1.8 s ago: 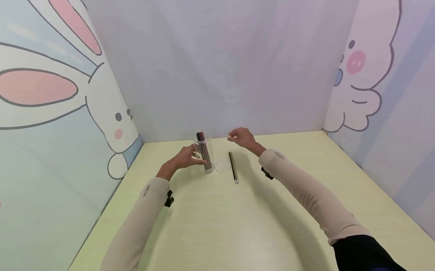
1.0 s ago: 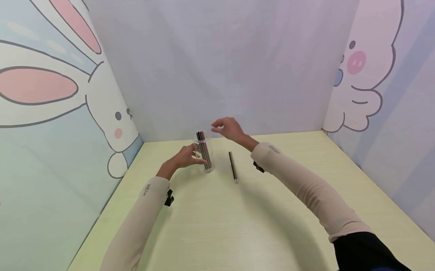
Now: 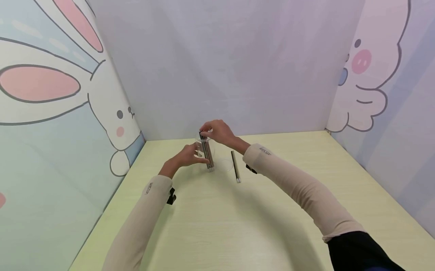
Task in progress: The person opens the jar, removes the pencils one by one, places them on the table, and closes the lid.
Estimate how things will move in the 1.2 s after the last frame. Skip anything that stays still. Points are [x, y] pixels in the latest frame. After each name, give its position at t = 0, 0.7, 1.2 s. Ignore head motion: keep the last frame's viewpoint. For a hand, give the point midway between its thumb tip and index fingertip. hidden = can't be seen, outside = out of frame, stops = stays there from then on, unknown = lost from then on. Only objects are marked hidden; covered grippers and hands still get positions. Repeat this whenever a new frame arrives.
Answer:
black striped pencil: [207, 151] [207, 149] [206, 141]
right hand: [200, 133] [200, 132] [201, 121]

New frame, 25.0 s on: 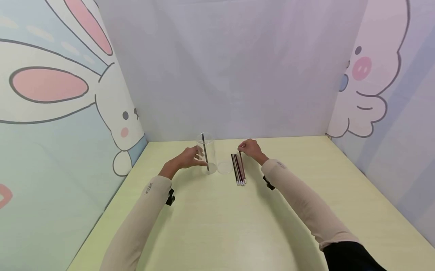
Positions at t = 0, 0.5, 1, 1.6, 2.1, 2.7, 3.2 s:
right hand: [239, 149] [239, 154] [238, 154] [237, 150] [224, 138] [209, 130] [201, 136]

